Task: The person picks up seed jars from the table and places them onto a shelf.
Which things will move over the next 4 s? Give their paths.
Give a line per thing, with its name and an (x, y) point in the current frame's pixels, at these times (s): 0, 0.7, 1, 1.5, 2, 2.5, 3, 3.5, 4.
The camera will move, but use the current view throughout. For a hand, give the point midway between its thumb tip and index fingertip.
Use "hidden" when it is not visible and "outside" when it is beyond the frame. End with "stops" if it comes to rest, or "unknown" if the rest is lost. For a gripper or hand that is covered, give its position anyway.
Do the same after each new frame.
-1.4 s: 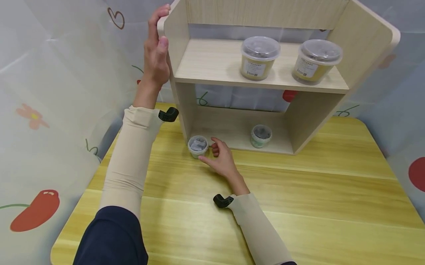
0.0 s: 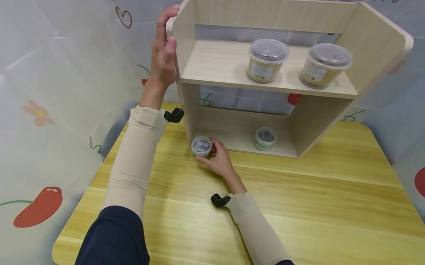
small clear-lidded seed jar: (202, 146) (202, 147) (202, 147) (202, 146) (204, 146) (208, 143) (213, 139) (219, 135) (224, 132)
right hand: (205, 148) (204, 148) (204, 148) (204, 147) (206, 147) (210, 145) (215, 140) (221, 136) (225, 133)

